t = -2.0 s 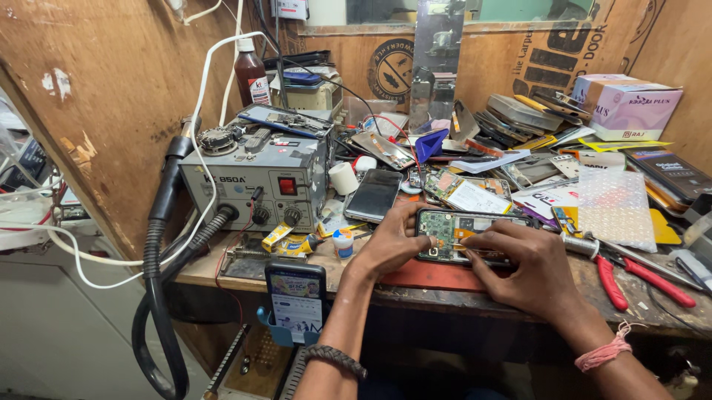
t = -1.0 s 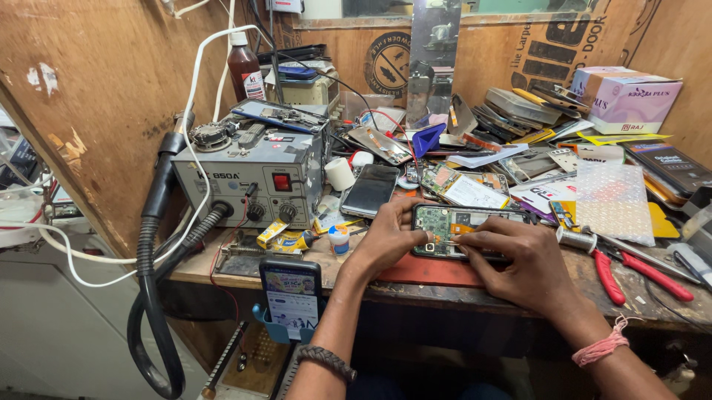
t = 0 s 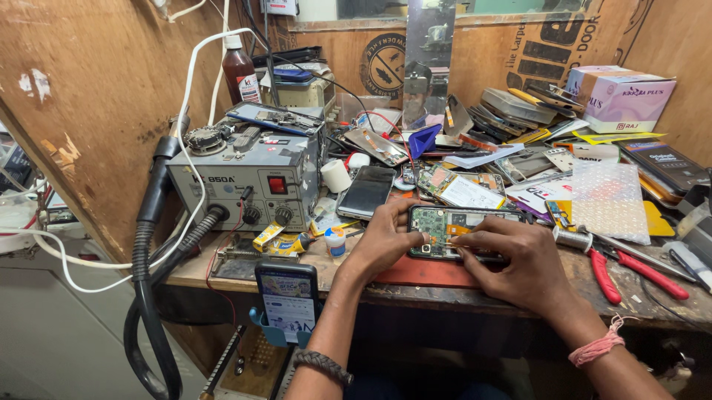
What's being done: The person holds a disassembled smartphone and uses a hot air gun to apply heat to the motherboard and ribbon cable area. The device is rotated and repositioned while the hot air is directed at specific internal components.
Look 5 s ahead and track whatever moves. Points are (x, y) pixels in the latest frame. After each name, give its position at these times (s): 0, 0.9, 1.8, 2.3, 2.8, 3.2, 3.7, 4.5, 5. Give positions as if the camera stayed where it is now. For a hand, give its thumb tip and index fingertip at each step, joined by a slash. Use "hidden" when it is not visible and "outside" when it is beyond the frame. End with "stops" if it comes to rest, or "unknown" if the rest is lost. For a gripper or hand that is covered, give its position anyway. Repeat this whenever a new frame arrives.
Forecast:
right hand: (464, 251)/(458, 243) (469, 244)/(466, 235) (460, 242)/(452, 227) (460, 248)/(455, 237) (461, 246)/(455, 238) (461, 247)/(455, 238) (461, 247)/(454, 237) stops

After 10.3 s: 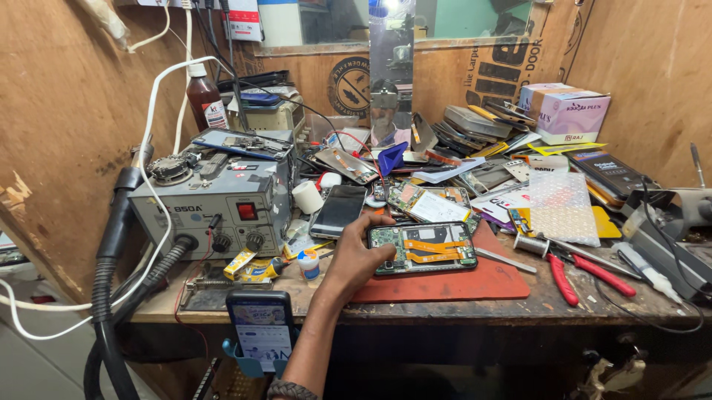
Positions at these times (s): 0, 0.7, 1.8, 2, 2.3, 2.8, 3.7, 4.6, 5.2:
blue-handled soldering iron: hidden (615, 198) (488, 236) (490, 237) (486, 237) (490, 238) (491, 238) (495, 236) (485, 240)
left hand: (392, 249)/(393, 225) (395, 255)/(393, 217) (396, 258)/(407, 229) (396, 257)/(404, 222) (407, 239)/(410, 229) (397, 220)/(406, 219) (403, 225)/(406, 220) (409, 254)/(400, 211) (405, 264)/(395, 224)

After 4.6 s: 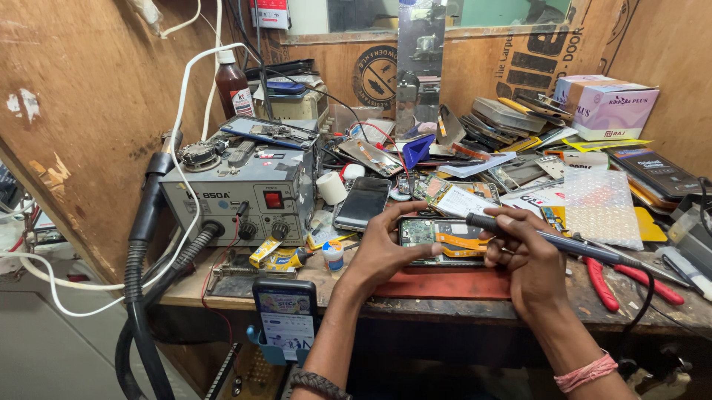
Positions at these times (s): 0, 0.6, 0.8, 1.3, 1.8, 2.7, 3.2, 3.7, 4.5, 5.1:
blue-handled soldering iron: (530, 236) (520, 239) (514, 241) (518, 253) (519, 254) (525, 242) stops
right hand: (508, 218)/(491, 212) (480, 228)/(467, 214) (468, 233)/(460, 220) (460, 243)/(465, 236) (459, 241)/(465, 235) (465, 235)/(459, 222) (470, 233)/(469, 223) stops

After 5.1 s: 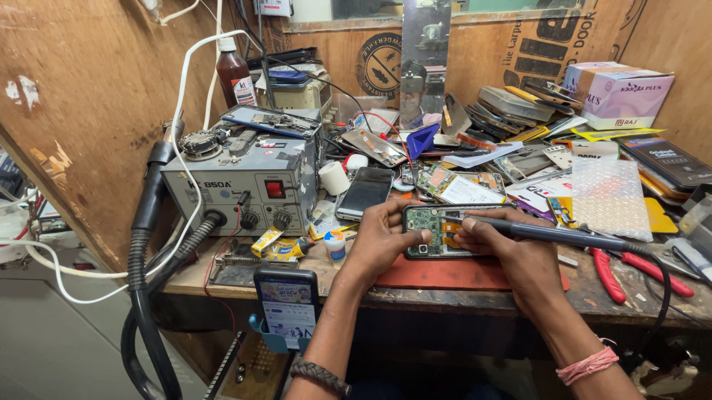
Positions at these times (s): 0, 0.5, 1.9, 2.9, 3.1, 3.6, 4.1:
blue-handled soldering iron: (527, 230) (521, 234) (515, 236) (515, 234) (515, 233) stops
right hand: (474, 222)/(469, 218) (462, 231)/(459, 218) (456, 237)/(457, 228) (463, 228)/(461, 218) (463, 228)/(460, 219) (461, 229)/(459, 221) (456, 234)/(454, 223)

